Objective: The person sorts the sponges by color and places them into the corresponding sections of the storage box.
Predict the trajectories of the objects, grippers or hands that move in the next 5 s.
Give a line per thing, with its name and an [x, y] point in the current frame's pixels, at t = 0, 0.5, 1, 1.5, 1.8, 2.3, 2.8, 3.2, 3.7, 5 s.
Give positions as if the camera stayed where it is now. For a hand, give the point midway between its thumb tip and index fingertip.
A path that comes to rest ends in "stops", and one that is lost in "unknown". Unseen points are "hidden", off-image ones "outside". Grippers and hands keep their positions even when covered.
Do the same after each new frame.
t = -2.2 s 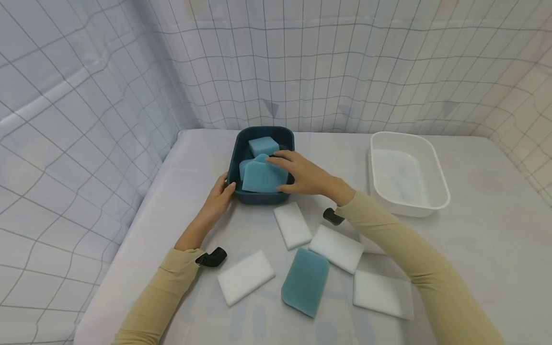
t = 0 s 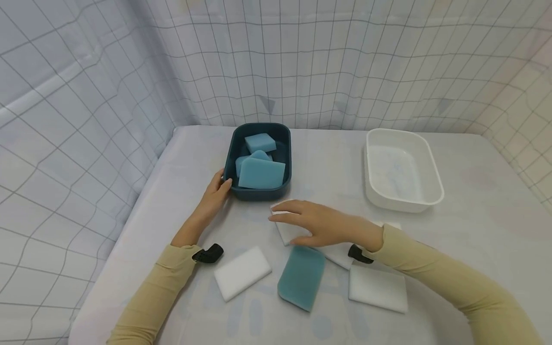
teal sponge: [301, 277] [301, 277] [301, 280] [299, 282] [294, 277] [286, 253] [281, 213] [279, 189] [277, 164] [263, 138]
right hand: [272, 231] [280, 259] [293, 282] [290, 279] [286, 276] [280, 251] [274, 214] [272, 191] [269, 166] [257, 138]

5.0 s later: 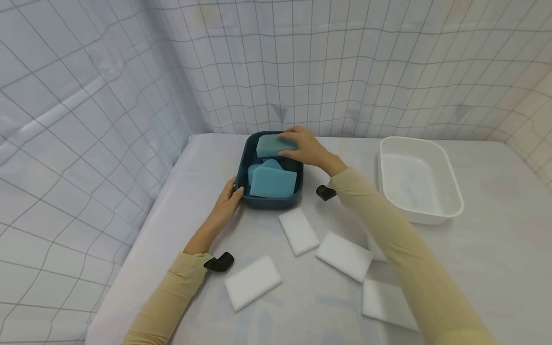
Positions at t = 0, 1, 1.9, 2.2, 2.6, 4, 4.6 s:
left hand: [235, 182] [231, 181] [232, 187] [241, 211] [254, 244] [254, 279] [254, 277]
right hand: [269, 146] [264, 144] [275, 159] [292, 165] [326, 176] [459, 185] [437, 190]

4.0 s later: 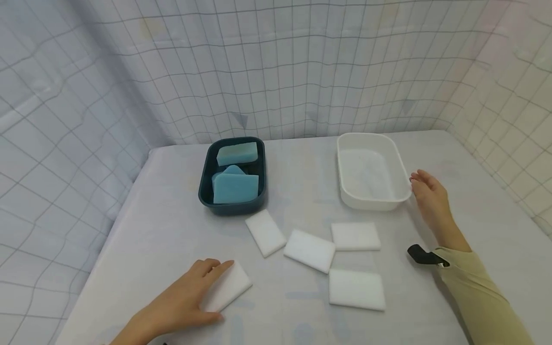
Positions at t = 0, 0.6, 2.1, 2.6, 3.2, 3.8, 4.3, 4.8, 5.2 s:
white sponge: [225, 287] [226, 288] [254, 245] [264, 237] [277, 225] [300, 208] [330, 197] [346, 187] [362, 184]
left hand: [222, 288] [221, 286] [244, 245] [254, 237] [268, 226] [289, 208] [317, 197] [334, 187] [350, 184]
right hand: [407, 173] [389, 179] stops

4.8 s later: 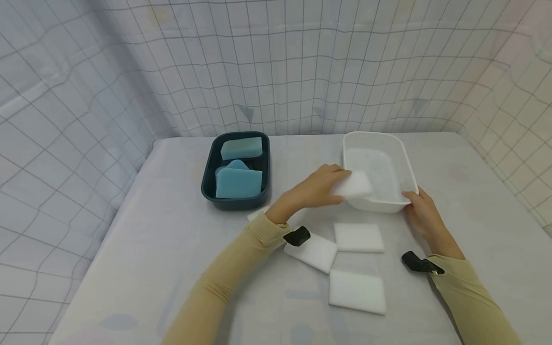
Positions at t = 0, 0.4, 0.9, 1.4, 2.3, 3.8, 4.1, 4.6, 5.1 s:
white sponge: [351, 187] [368, 184] [380, 183] [369, 192] stops
white sponge: [256, 215] [256, 215] [256, 215] [256, 215] [256, 215] [256, 215] [256, 215] [269, 235] [270, 234]
left hand: [338, 186] [355, 184] [368, 181] [367, 176] [353, 180] [286, 209] [274, 219] [265, 231] [267, 232]

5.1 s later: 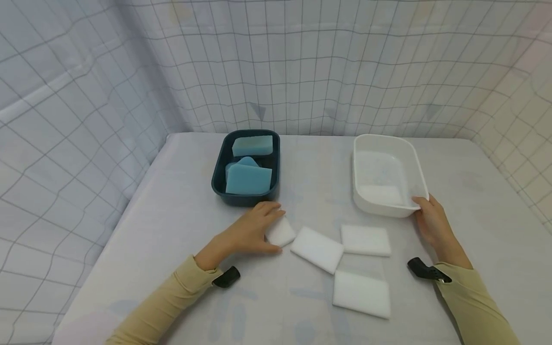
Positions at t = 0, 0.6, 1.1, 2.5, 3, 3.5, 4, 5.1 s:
white sponge: [279, 230] [278, 227] [277, 225] [302, 212] [330, 204] [358, 198] [369, 195] [382, 187]
left hand: [274, 230] [272, 228] [270, 227] [296, 212] [323, 204] [349, 197] [363, 192] [367, 180]

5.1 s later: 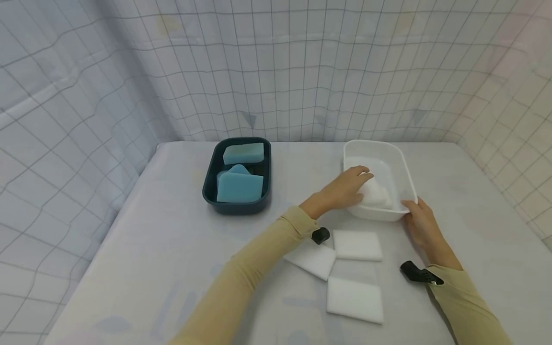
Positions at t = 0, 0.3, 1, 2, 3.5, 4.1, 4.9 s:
white sponge: [311, 257] [311, 257] [311, 257] [311, 257] [309, 256] [307, 248] [318, 229]
left hand: [358, 184] [358, 185] [345, 188] [294, 213] [288, 249] [286, 243] [298, 225]

